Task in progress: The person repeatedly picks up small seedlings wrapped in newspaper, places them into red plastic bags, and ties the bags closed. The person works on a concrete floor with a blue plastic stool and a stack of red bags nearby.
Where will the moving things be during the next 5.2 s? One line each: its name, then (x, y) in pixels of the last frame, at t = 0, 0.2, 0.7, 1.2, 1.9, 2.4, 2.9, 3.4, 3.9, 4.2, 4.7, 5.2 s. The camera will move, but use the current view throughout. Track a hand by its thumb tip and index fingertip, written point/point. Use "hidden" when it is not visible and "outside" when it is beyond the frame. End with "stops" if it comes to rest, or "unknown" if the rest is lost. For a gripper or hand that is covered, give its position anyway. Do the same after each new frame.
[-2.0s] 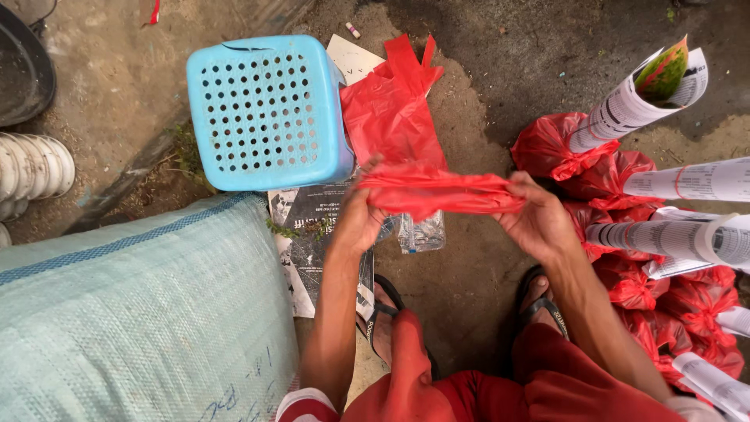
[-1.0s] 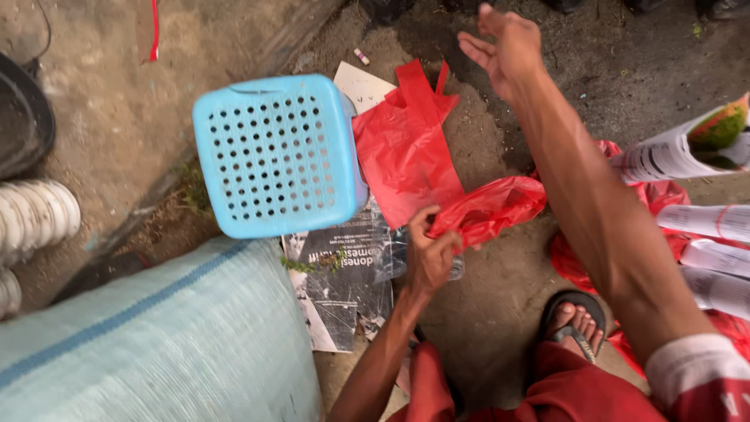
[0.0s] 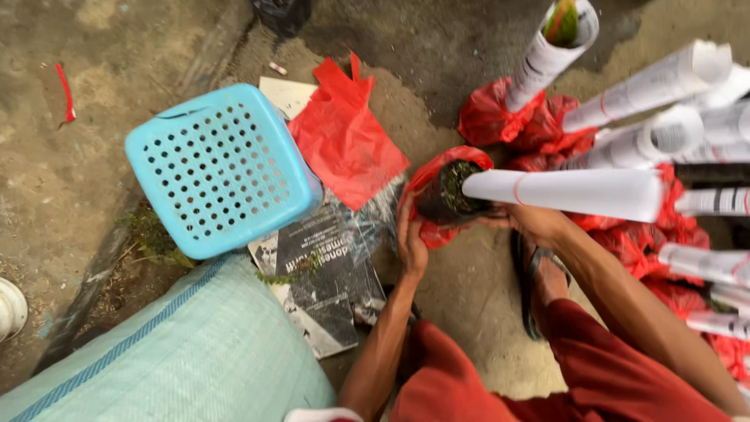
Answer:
red plastic bag: (436, 205) (440, 211) (424, 214) (461, 184) (465, 176) (451, 160) (469, 168) (459, 185) (473, 185) (469, 165) (440, 161) (468, 150)
seedling wrapped in white paper: (527, 191) (508, 171) (471, 208) (500, 214) (470, 159) (468, 201) (472, 243) (467, 262) (465, 250) (466, 220) (458, 205) (475, 215)
left hand: (419, 212)/(415, 190) (427, 214)/(425, 188) (427, 226)/(400, 219) (436, 189)/(425, 206) (463, 166)/(451, 122) (446, 145)/(432, 128) (471, 174)/(451, 111) (494, 204)/(492, 155) (479, 191)/(477, 183) (486, 168)/(470, 174) (426, 149)/(441, 147) (480, 151)/(465, 123)
right hand: (493, 193)/(479, 188) (490, 202)/(478, 199) (496, 182)/(499, 165) (533, 161)/(538, 162) (500, 151)/(501, 137) (497, 140)/(503, 131) (513, 175)/(498, 171) (494, 177)/(497, 171) (495, 179)/(487, 183) (492, 153)/(485, 155) (499, 147)/(507, 151) (504, 165)/(497, 161)

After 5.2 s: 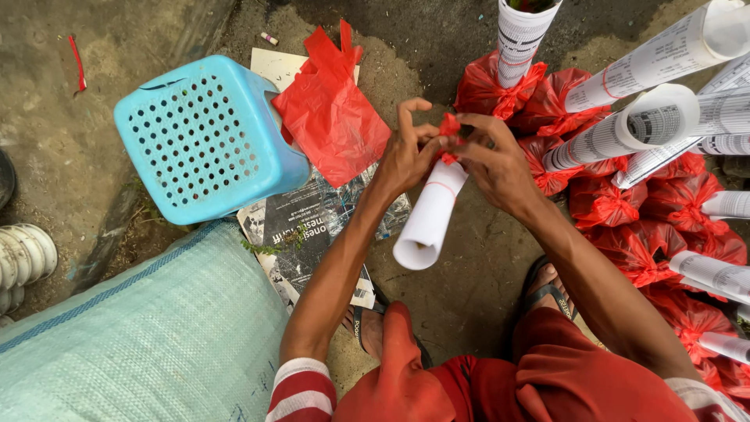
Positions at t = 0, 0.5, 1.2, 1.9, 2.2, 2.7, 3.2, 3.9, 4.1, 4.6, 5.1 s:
red plastic bag: (448, 135) (441, 140) (446, 150) (481, 138) (472, 139) stops
seedling wrapped in white paper: (435, 204) (432, 205) (463, 208) (555, 94) (536, 152) stops
seedling wrapped in printed paper: hidden hidden hidden outside outside outside outside (478, 11) stops
red plastic bag: (329, 111) (329, 111) (329, 111) (329, 111) (329, 111) (329, 111) (329, 111) (328, 121) (395, 181) (434, 180) (466, 195)
left hand: (444, 138)/(431, 106) (442, 149)/(425, 126) (432, 141)/(424, 141) (492, 164)/(462, 125) outside outside/(290, 4) (423, 75)/(426, 93) (355, 165)/(358, 165) (324, 176)/(333, 170) (434, 206)/(417, 187) (473, 226)/(456, 198)
right hand: (464, 155)/(453, 150) (455, 147)/(456, 148) (469, 137)/(469, 143) (476, 256)/(474, 260) (473, 244)/(473, 251) (482, 231)/(477, 237) (472, 241)/(469, 246) (431, 206)/(430, 207) (429, 196)/(411, 177) (448, 193)/(462, 207) (461, 199)/(463, 208)

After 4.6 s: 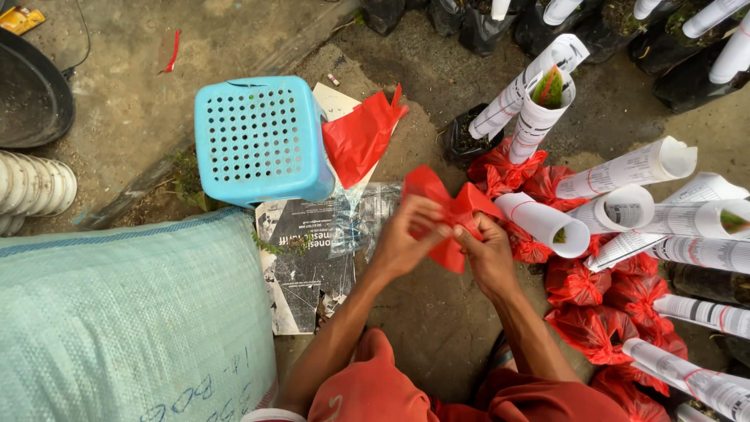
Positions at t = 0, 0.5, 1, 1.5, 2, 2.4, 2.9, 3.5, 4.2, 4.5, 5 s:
seedling wrapped in printed paper: (513, 100) (513, 100) (513, 100) (513, 100) (513, 100) (513, 100) (513, 100) (485, 93) (404, 137) (428, 196) (422, 181)
red plastic bag: (451, 211) (475, 227) (442, 224) (416, 219) (426, 223) (414, 220) (396, 199) (399, 186) (411, 205) (384, 184) (383, 189)
left hand: (445, 232)/(434, 214) (475, 256)/(464, 232) (407, 210)/(413, 217) (365, 193)/(373, 204) (376, 205)/(386, 193) (394, 225)/(378, 200) (379, 211)/(355, 190) (369, 214)/(361, 172) (383, 210)/(380, 167) (376, 198)/(357, 166) (349, 186)/(341, 187)
right hand: (457, 229)/(466, 244) (469, 233)/(468, 241) (469, 238)/(482, 249) (461, 240)/(466, 221) (474, 224)/(473, 222) (452, 225)/(462, 212) (426, 175)/(440, 181) (473, 153)/(461, 154) (435, 201)/(426, 204) (426, 211)/(433, 199) (452, 173)/(459, 178)

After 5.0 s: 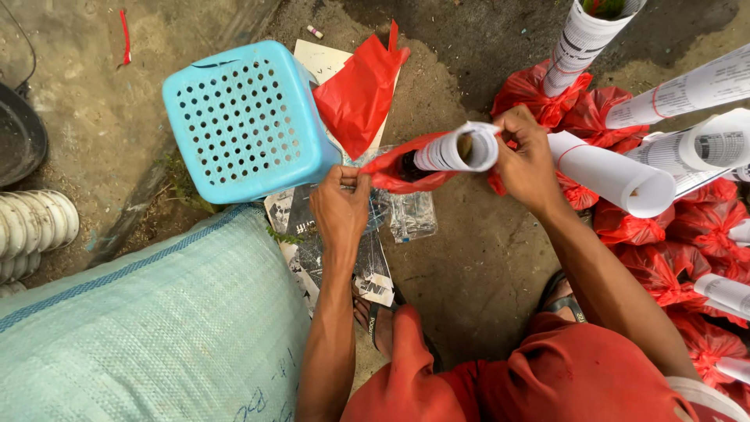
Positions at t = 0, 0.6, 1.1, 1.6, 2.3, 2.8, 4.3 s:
seedling wrapped in printed paper: (449, 152) (480, 173) (430, 92) (469, 104) (444, 100) (476, 105) (466, 126)
red plastic bag: (404, 170) (433, 159) (439, 158) (437, 161) (442, 162) (436, 164) (431, 166)
left hand: (364, 173)/(356, 176) (469, 202)/(466, 194) (444, 165)/(461, 143) (429, 172)/(444, 143) (440, 176)/(433, 164) (443, 191)/(440, 183) (443, 187)/(439, 183)
right hand: (482, 136)/(492, 140) (470, 178)/(479, 157) (472, 183)/(464, 178) (463, 189)/(456, 183) (448, 177)/(447, 169) (457, 186)/(443, 196) (470, 185)/(477, 171)

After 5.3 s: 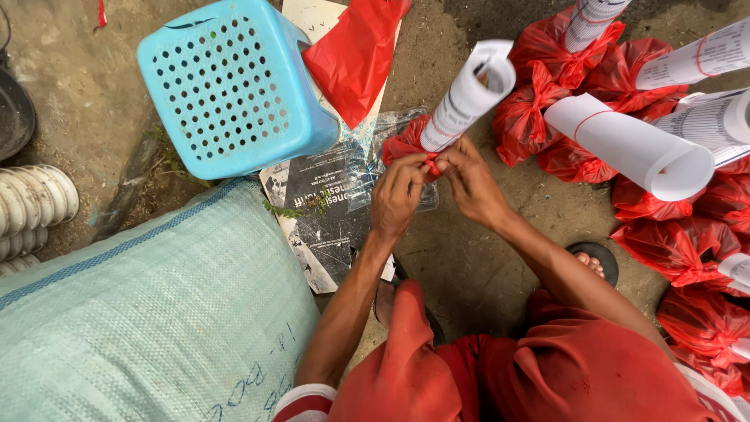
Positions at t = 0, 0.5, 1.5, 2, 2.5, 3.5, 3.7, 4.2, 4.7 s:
seedling wrapped in printed paper: (462, 105) (451, 113) (445, 27) (508, 1) stops
red plastic bag: (414, 147) (412, 153) (455, 86) (476, 63) stops
red plastic bag: (355, 56) (355, 56) (355, 56) (357, 37) (450, 122) (464, 168) (482, 184) (483, 197) (474, 161)
red plastic bag: hidden hidden hidden (357, 37) (455, 109) (349, 54) (377, 21) (367, 35) (367, 35)
left hand: (429, 166)/(420, 170) (431, 178)/(424, 176) (462, 109)/(432, 55) (395, 52)/(354, 22) (427, 127)/(431, 121) (294, 21)/(296, 30) (362, 23)/(335, 14) (476, 160)/(473, 162) (469, 170)/(452, 153)
right hand: (437, 166)/(435, 170) (437, 165)/(436, 170) (475, 187)/(483, 170) (471, 186)/(479, 171) (449, 148)/(450, 148) (475, 191)/(494, 194) (482, 188)/(499, 196) (474, 183)/(492, 196) (501, 161)/(493, 182)

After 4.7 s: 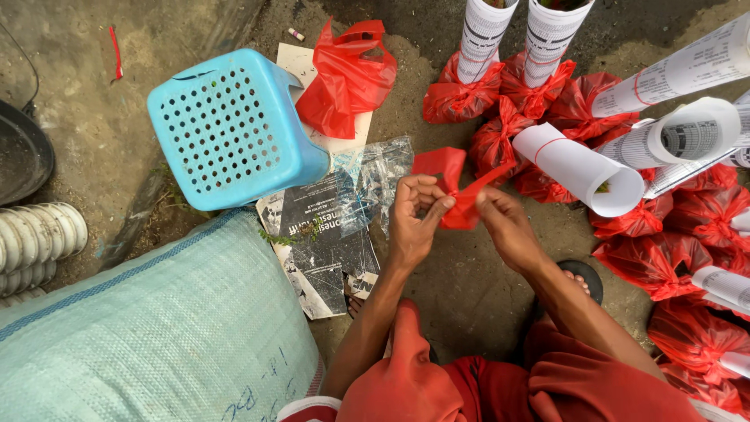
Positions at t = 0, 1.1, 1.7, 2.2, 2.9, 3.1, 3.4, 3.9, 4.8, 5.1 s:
red plastic bag: (457, 190) (466, 198) (461, 204) (461, 200) (471, 220) (463, 213) (461, 238) (478, 202) (414, 194) (446, 207)
left hand: (451, 200)/(434, 183) (452, 200)/(449, 193) (457, 205)/(452, 205) (462, 207)/(456, 207) (461, 201)/(452, 199) (460, 201)/(448, 199) (459, 212)/(450, 200) (474, 229)/(450, 202) (365, 190)/(365, 189) (404, 211)/(387, 195)
right hand: (483, 189)/(477, 209) (477, 197)/(471, 197) (465, 205)/(459, 205) (478, 196)/(476, 197) (479, 210)/(479, 193) (472, 210)/(470, 209) (470, 223)/(465, 217) (466, 213)/(463, 217) (466, 223)/(477, 195) (489, 187)/(482, 184)

